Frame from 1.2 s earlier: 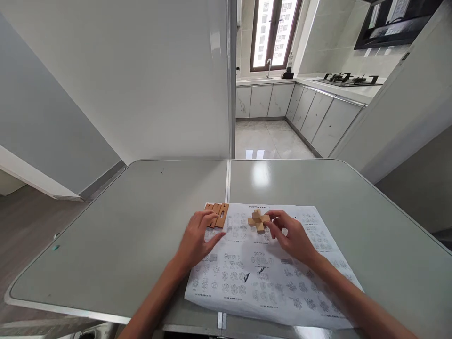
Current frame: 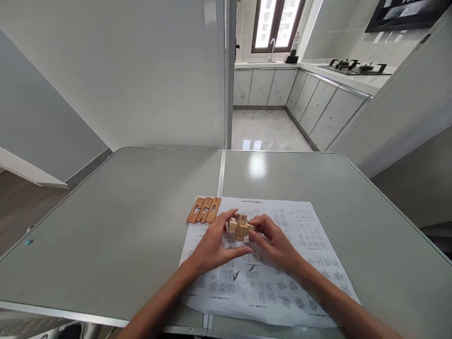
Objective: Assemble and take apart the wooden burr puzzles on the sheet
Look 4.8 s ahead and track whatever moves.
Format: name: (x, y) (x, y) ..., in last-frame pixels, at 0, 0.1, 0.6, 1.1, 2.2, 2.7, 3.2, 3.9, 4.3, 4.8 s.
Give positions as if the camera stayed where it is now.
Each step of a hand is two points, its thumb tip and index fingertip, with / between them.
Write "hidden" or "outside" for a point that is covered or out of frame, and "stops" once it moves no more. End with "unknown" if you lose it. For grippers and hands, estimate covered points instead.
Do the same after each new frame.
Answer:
light wooden cross burr puzzle: (241, 227) (240, 228) (241, 232) (240, 236) (244, 238) (246, 240) (247, 242) (246, 237) stops
left hand: (249, 248)/(241, 214) (249, 247)/(242, 214) (243, 245)/(246, 217) (243, 248)/(244, 222) (246, 244)/(246, 228) (251, 257)/(249, 226) (251, 259)/(251, 226) (251, 258)/(249, 222) (249, 250)/(242, 217) (251, 252)/(245, 220)
right hand: (251, 233)/(250, 229) (251, 234)/(251, 230) (251, 233)/(247, 229) (250, 234)/(247, 234) (252, 231)/(254, 236) (253, 231)/(261, 242) (256, 232)/(263, 243) (254, 239)/(248, 239) (254, 228)/(252, 225) (251, 232)/(249, 227)

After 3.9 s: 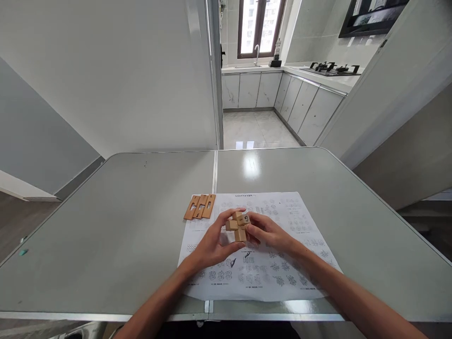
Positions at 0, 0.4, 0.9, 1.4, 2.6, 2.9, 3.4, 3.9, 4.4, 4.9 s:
light wooden notched block: hidden hidden hidden hidden (238, 228) (233, 228) (231, 224) (229, 222) (224, 216) (235, 225)
light wooden notched block: hidden hidden hidden hidden (246, 227) (242, 231) (241, 227) (239, 228) (232, 232) (247, 231)
left hand: (245, 245)/(240, 213) (242, 239)/(235, 211) (245, 241)/(238, 213) (247, 247)/(242, 219) (243, 240)/(240, 221) (233, 230)/(240, 226) (228, 222)/(236, 220) (224, 219)/(236, 218) (217, 215)/(230, 212) (240, 242)/(235, 212)
right hand: (246, 227)/(241, 230) (246, 219)/(244, 217) (244, 222)/(243, 219) (244, 223)/(245, 222) (246, 229)/(246, 228) (244, 233)/(243, 233) (243, 232)/(240, 230) (242, 234)/(236, 230) (242, 231)/(237, 231) (246, 215)/(242, 215)

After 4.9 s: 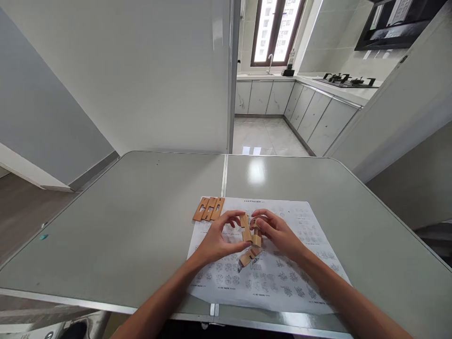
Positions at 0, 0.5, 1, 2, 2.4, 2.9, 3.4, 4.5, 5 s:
light wooden notched block: (246, 228) (246, 233) (235, 221) (238, 225) (241, 230) (231, 239) (235, 239) (223, 212) (225, 211)
light wooden notched block: (256, 234) (254, 234) (243, 221) (247, 228) (250, 233) (246, 233) (244, 234) (228, 210) (231, 209)
light wooden notched block: (249, 256) (249, 256) (249, 256) (258, 227) (258, 235) (254, 234) (252, 235) hidden hidden
left hand: (250, 245)/(245, 215) (253, 254)/(250, 220) (249, 237)/(236, 211) (250, 245)/(239, 212) (253, 254)/(244, 219) (255, 253)/(245, 220) (257, 256)/(249, 222) (229, 223)/(230, 200) (232, 224)/(232, 201)
right hand: (257, 219)/(252, 218) (255, 222)/(251, 220) (251, 231)/(253, 229) (257, 221)/(256, 231) (254, 229)/(245, 234) (252, 228)/(243, 232) (251, 229)/(243, 234) stops

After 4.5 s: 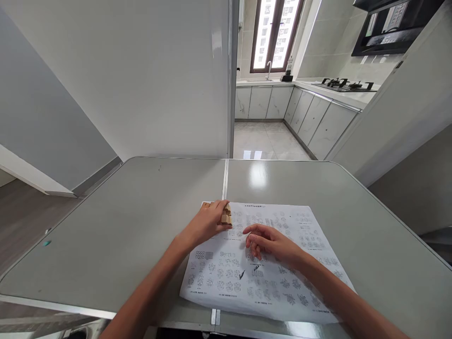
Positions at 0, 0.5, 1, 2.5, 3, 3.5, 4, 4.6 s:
brown wooden slat with C-shaped notch: (204, 204) (204, 204) (204, 204) (204, 204) (204, 204) (204, 204) (204, 204) (203, 217)
left hand: (230, 228)/(231, 205) (233, 229)/(234, 206) (219, 197)/(216, 187) (251, 212)/(255, 207) (210, 201)/(211, 196) (196, 208)/(200, 201) (197, 209)/(201, 203) (214, 232)/(210, 202)
right hand: (250, 236)/(244, 236) (250, 237)/(244, 237) (249, 238)/(244, 237) (249, 237)/(245, 238) (251, 231)/(248, 231) (257, 227)/(251, 218) (254, 229)/(244, 221) (258, 229)/(251, 226)

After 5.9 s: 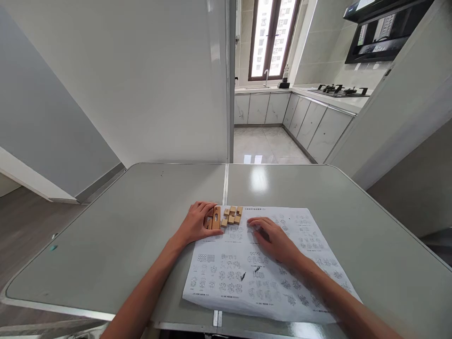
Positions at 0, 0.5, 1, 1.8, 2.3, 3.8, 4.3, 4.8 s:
brown wooden slat with C-shaped notch: (206, 221) (205, 222) (205, 223) (206, 224) (201, 245) (226, 249) (229, 241) (229, 241)
brown wooden slat with narrow side opening: (210, 219) (209, 220) (209, 221) (209, 222) (205, 242) (240, 256) stops
brown wooden slat with closed slot: (216, 218) (215, 217) (215, 218) (215, 218) (212, 238) (250, 251) (251, 249) (250, 243)
left hand: (223, 234)/(220, 206) (222, 231)/(218, 208) (222, 230)/(216, 207) (218, 230)/(215, 208) (212, 251)/(210, 225) (223, 265)/(223, 247) (241, 262)/(233, 261) (243, 260)/(236, 266)
right hand: (258, 232)/(249, 228) (258, 232)/(249, 229) (257, 232)/(249, 229) (257, 232)/(249, 230) (257, 232)/(249, 230) (251, 272)/(241, 235) (251, 270)/(243, 235) (250, 262)/(243, 229)

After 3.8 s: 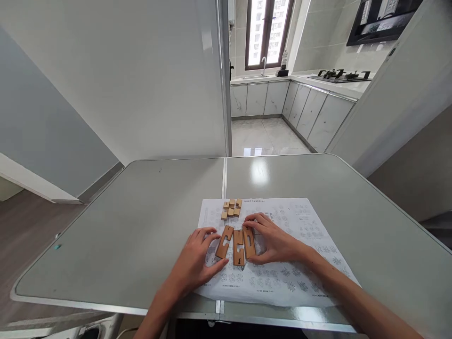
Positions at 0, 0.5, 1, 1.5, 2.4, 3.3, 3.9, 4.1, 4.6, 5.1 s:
brown wooden slat with narrow side opening: (239, 248) (238, 246) (240, 244) (242, 232) (252, 213) (248, 222) (246, 225) (246, 224) (241, 224) (239, 220)
brown wooden slat with closed slot: (249, 242) (249, 241) (249, 235) (252, 234) (234, 219) (234, 220) (237, 221) (239, 219) (246, 221) (247, 221)
left hand: (223, 257)/(222, 240) (240, 253)/(232, 252) (243, 251)/(235, 258) (242, 235)/(239, 247) (241, 228)/(238, 231) (236, 235)/(234, 214) (236, 236)/(237, 214) (238, 236)/(238, 214) (241, 239)/(244, 216) (239, 238)/(245, 217)
right hand: (251, 262)/(240, 228) (250, 260)/(241, 227) (249, 253)/(242, 221) (255, 231)/(257, 233) (261, 210)/(255, 208) (254, 222)/(251, 229) (253, 226)/(249, 233) (254, 226)/(250, 234) (251, 227)/(253, 238) (251, 227)/(258, 240)

